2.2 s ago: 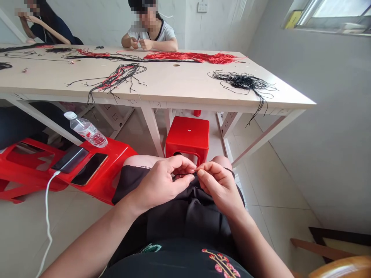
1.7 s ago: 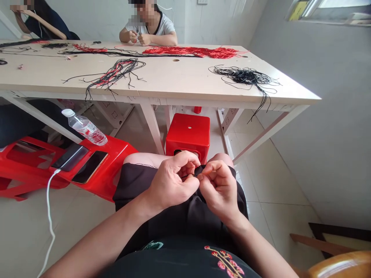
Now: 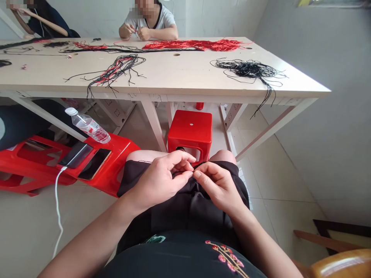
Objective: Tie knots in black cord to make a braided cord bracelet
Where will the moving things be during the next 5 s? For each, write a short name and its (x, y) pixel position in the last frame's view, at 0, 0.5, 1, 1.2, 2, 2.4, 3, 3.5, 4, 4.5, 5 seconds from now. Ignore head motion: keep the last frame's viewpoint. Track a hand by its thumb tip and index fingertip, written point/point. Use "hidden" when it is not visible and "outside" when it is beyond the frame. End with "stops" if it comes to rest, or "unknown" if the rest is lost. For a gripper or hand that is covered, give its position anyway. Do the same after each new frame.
black cord bracelet: (193, 171) (192, 176) (201, 164) (213, 167) (199, 160) (192, 150) (195, 154) (199, 157) (191, 153) stops
left hand: (191, 173)/(195, 162) (189, 176)/(187, 169) (180, 166)/(175, 161) (191, 171)/(190, 166) (188, 154)/(184, 156) (190, 140)/(186, 143) (195, 152)/(192, 154) (198, 157)/(193, 157) (189, 148)/(180, 146) (190, 152)/(185, 146) (192, 156)/(191, 147)
right hand: (195, 173)/(197, 180) (195, 176)/(195, 183) (242, 169)/(242, 173) (261, 171)/(260, 174) (264, 180)/(265, 180) unknown

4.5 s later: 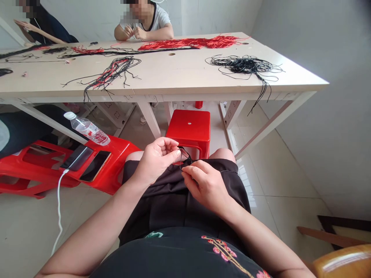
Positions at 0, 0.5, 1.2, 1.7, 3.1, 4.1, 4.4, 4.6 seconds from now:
black cord bracelet: (184, 155) (186, 154) (187, 156) (183, 156) (187, 158) (193, 167) stops
left hand: (183, 152)/(178, 146) (185, 156)/(185, 147) (188, 163)/(184, 156) (184, 156)/(175, 149) (188, 159)/(180, 158) (192, 165)/(197, 164) stops
right hand: (186, 173)/(181, 172) (189, 161)/(186, 164) (190, 155)/(189, 156) (188, 169)/(188, 162) (211, 169)/(208, 170) (193, 165)/(198, 172) (194, 165)/(196, 174) (194, 166)/(195, 175)

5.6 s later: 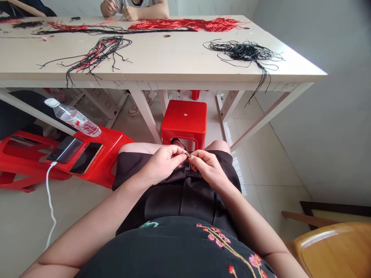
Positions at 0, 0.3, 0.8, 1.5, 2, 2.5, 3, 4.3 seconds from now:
black cord bracelet: (188, 155) (186, 154) (188, 153) (184, 151) (174, 142) (182, 144) (183, 142) (181, 146)
left hand: (188, 156)/(189, 157) (189, 155)/(186, 159) (191, 154)/(187, 158) (181, 144)/(181, 147) (174, 131)/(172, 134) (184, 138)/(183, 141) (185, 139)/(183, 142) (185, 145)/(186, 148)
right hand: (189, 155)/(189, 164) (190, 155)/(194, 149) (191, 156)/(187, 156) (197, 176)/(199, 181) (212, 201)/(206, 194) (186, 154)/(185, 153) (184, 152)/(177, 148) (186, 145)/(184, 147)

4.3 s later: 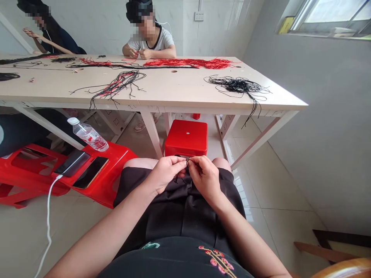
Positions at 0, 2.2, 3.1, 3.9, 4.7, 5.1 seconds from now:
left hand: (191, 162)/(192, 164) (189, 161)/(188, 166) (191, 171)/(189, 175) (193, 175)/(189, 179) (190, 164)/(187, 169) (184, 157)/(181, 162)
right hand: (192, 162)/(189, 164) (193, 178)/(204, 158) (212, 162)/(198, 157) (196, 164)/(191, 160) (190, 170)/(189, 170) (189, 175)/(187, 174)

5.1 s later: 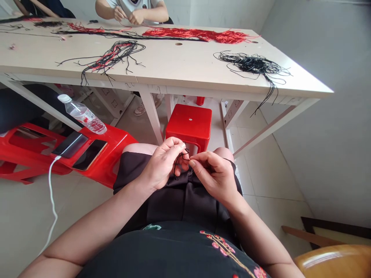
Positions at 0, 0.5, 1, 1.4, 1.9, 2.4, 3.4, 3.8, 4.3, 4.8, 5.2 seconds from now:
black cord bracelet: (187, 155) (187, 156) (181, 156) (188, 155) (192, 151) (196, 156) (196, 160) (194, 158) (195, 163) (198, 159) (199, 158)
left hand: (186, 144)/(183, 149) (184, 141)/(181, 146) (175, 134)/(172, 140) (186, 143)/(182, 149) (195, 149)/(191, 155) (196, 157)/(196, 155) (197, 164)/(194, 160) (195, 161)/(193, 157) (195, 169)/(190, 169) (198, 166)/(195, 162) (199, 168)/(197, 162)
right hand: (192, 164)/(189, 163) (195, 171)/(191, 169) (194, 182)/(191, 176) (193, 169)/(193, 163) (192, 164)/(190, 159) (200, 159)/(197, 161) (198, 162)/(196, 166) (198, 166)/(190, 161) (200, 161)/(196, 165) (204, 156)/(199, 158) (206, 156)/(201, 155)

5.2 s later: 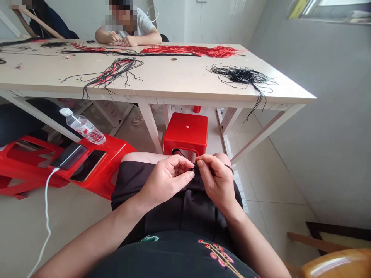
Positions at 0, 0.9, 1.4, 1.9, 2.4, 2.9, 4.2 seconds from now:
black cord bracelet: (195, 164) (190, 163) (194, 166) (190, 168) (195, 167) (194, 167) (190, 171)
left hand: (195, 174)/(193, 168) (193, 166)/(186, 162) (192, 169)/(188, 162) (190, 168)/(185, 166) (196, 170)/(189, 165) (195, 169)/(187, 164) (188, 175)/(186, 168)
right hand: (201, 162)/(196, 162) (191, 175)/(194, 164) (196, 170)/(196, 172) (192, 175)/(193, 168) (198, 171)/(196, 169) (197, 171)/(195, 170) (193, 175)/(194, 174)

